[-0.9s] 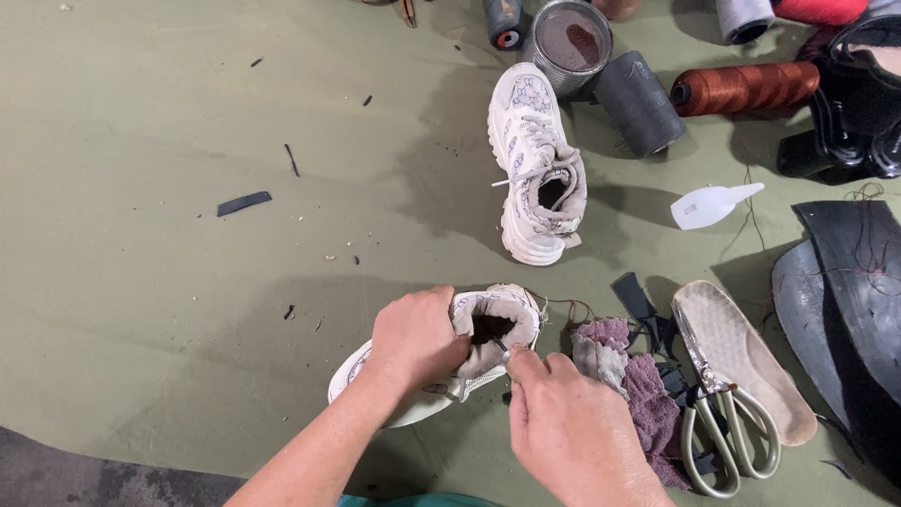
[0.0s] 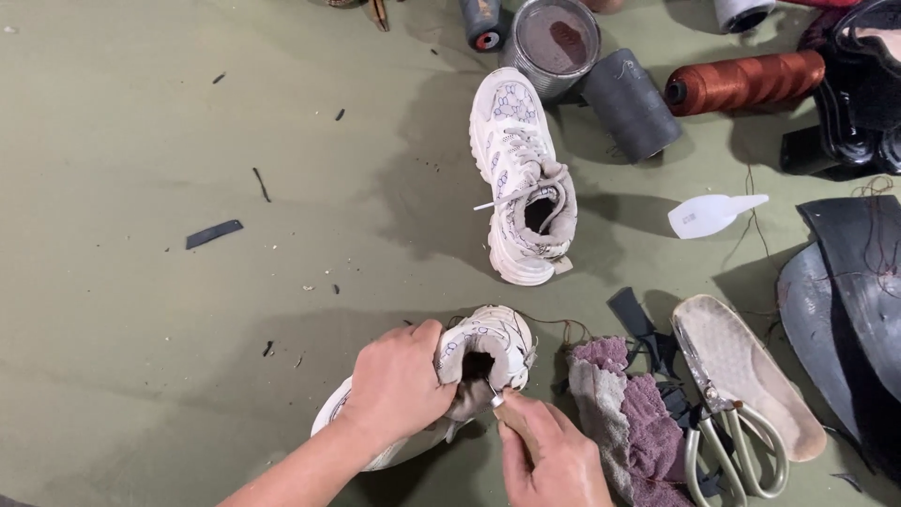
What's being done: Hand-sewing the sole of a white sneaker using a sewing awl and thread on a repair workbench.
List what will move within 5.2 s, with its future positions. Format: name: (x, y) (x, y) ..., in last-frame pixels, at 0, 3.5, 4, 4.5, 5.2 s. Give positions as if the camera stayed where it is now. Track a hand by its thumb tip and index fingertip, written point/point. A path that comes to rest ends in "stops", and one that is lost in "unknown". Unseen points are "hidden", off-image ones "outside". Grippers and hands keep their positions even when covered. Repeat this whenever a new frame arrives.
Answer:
white sneaker with purple pattern: (436, 392) (414, 351) (416, 354) (414, 360) (438, 377)
wooden-handled sewing awl: (507, 413) hidden hidden hidden (503, 394)
left hand: (442, 381)/(427, 356) (402, 328)/(407, 351) (402, 330)/(405, 363) (407, 341)/(413, 348) (470, 373)/(439, 352)

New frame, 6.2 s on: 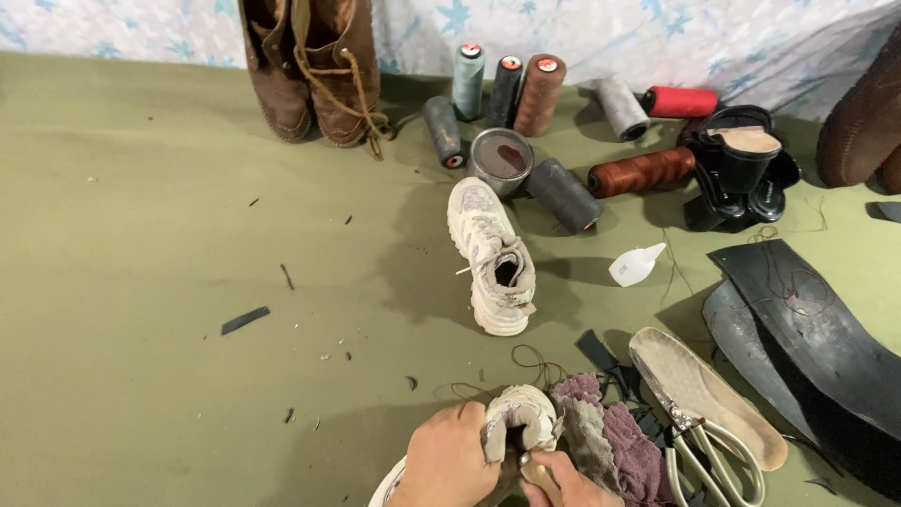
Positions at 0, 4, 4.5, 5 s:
wooden-handled sewing awl: (535, 472) hidden hidden outside

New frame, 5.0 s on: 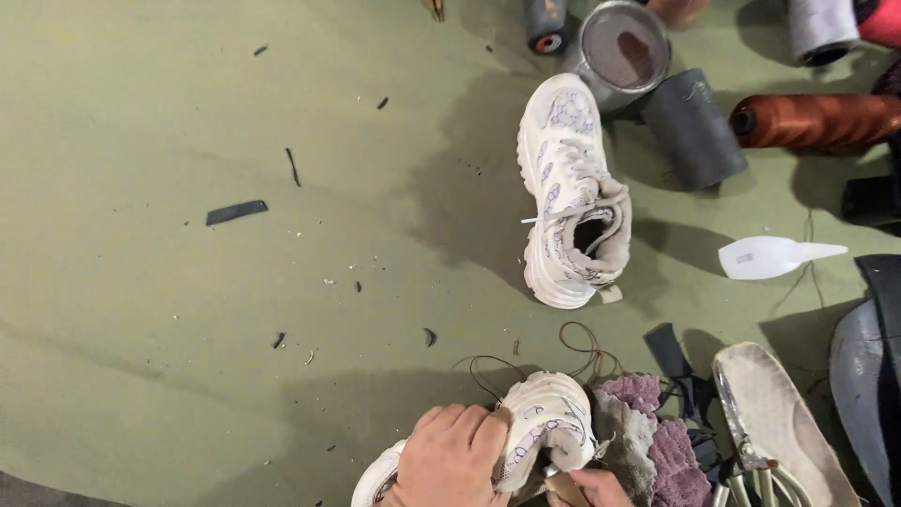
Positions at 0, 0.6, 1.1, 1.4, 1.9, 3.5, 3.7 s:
white sneaker with purple pattern: (500, 444) (499, 433) (505, 431) (503, 432) (504, 443) outside hidden
wooden-handled sewing awl: (562, 487) outside (573, 506) (566, 487) (568, 483) hidden hidden
brown sewing thread strand: (577, 345) (577, 345) (577, 345) (577, 345) (577, 345) (560, 400) (560, 395)
left hand: (500, 466)/(499, 420) (496, 409)/(495, 417) (500, 417)/(499, 413) (501, 418)/(500, 413) (504, 445)/(503, 421) outside outside/(517, 481)
right hand: (560, 469)/(568, 479) outside/(583, 491) outside/(564, 470) (557, 484)/(563, 471) (552, 474)/(558, 462) unknown

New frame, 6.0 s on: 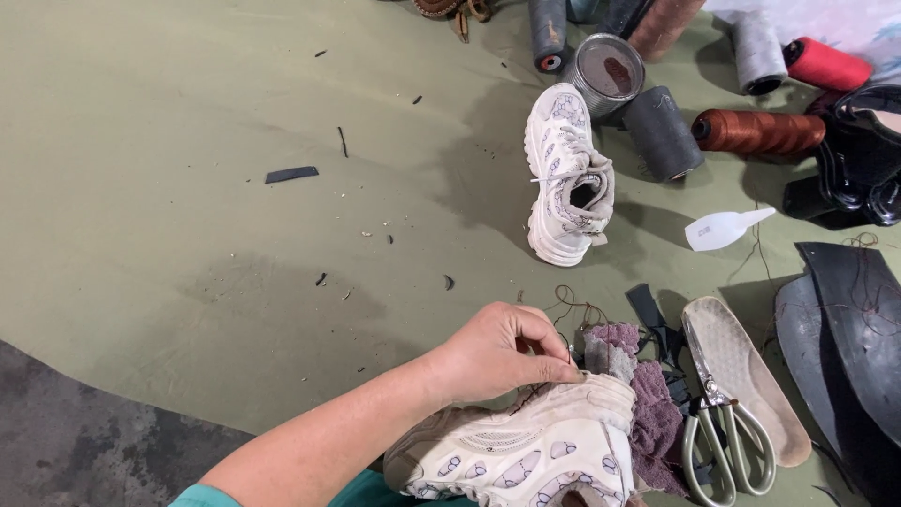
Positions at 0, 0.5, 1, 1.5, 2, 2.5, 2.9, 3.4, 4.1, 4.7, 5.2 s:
white sneaker with purple pattern: hidden hidden (535, 433) (520, 411) (495, 390) (506, 393) (509, 388) (511, 385) (507, 389) (493, 386) (497, 347)
wooden-handled sewing awl: hidden hidden hidden (576, 452) (553, 435) (547, 463) (536, 470) (537, 481) (538, 493) (545, 456) (558, 400)
left hand: (575, 377)/(573, 364) (541, 339)/(540, 333) (539, 435)/(519, 382) (532, 456)/(529, 384) (549, 423)/(524, 376) (534, 388)/(537, 378) (537, 388)/(539, 375) (541, 381)/(543, 373) (546, 386)/(541, 379) (544, 393)/(523, 371) (524, 349)/(511, 337)

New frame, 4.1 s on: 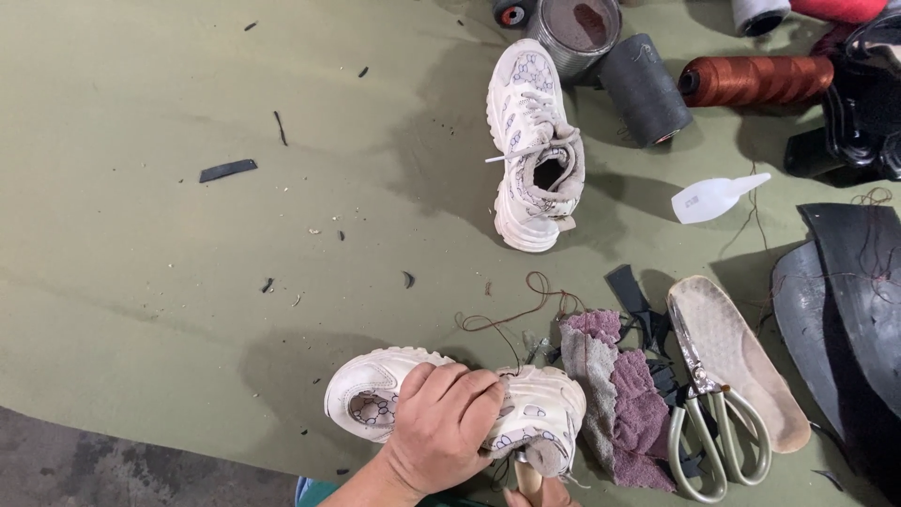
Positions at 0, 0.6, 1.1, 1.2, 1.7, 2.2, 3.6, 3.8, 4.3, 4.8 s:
white sneaker with purple pattern: (458, 404) (448, 397) (455, 351) (469, 340) (470, 376) (470, 362) (469, 360) (470, 358) (464, 347) (452, 344)
wooden-handled sewing awl: (528, 477) (525, 451) (527, 401) (535, 393) (534, 414) (526, 404) (536, 426) (537, 428) (537, 418) (552, 426)
left hand: (500, 399)/(497, 389) (504, 402)/(481, 377) (484, 351)/(470, 338) (491, 355)/(480, 319) (501, 378)/(515, 368) (495, 346)/(505, 361) (499, 348)/(508, 358) (499, 348)/(508, 357) (511, 339)/(500, 337) (491, 339)/(503, 314)
right hand: (510, 486)/(539, 449) (512, 466)/(509, 478) (517, 419)/(519, 434) (524, 410)/(532, 431) (524, 422)/(530, 401) (517, 414)/(529, 393) (521, 438)/(533, 413) (524, 443)/(530, 409) (522, 434)/(528, 409) (551, 410)/(518, 405)

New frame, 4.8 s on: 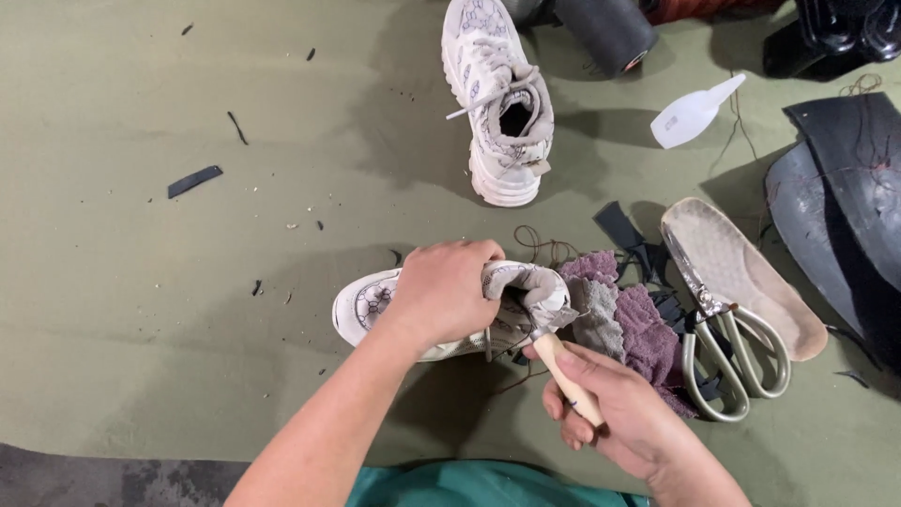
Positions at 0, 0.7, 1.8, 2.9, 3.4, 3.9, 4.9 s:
white sneaker with purple pattern: (450, 310) (451, 335) (458, 338) (441, 348) (441, 344) (444, 345) (450, 352)
wooden-handled sewing awl: (563, 372) (558, 363) (548, 391) (531, 378) (521, 368) (519, 376) (528, 394)
left hand: (489, 297)/(497, 271) (488, 290)/(472, 288) (481, 321)/(484, 300) (441, 321)/(471, 267) (455, 318)/(455, 303) (453, 320)/(452, 306) (458, 321)/(465, 313)
right hand: (559, 356)/(528, 358) (552, 347)/(525, 339) (547, 411)/(534, 376) (520, 390)/(510, 358) (516, 394)/(516, 330) (516, 397)/(513, 333) (524, 419)/(519, 352)

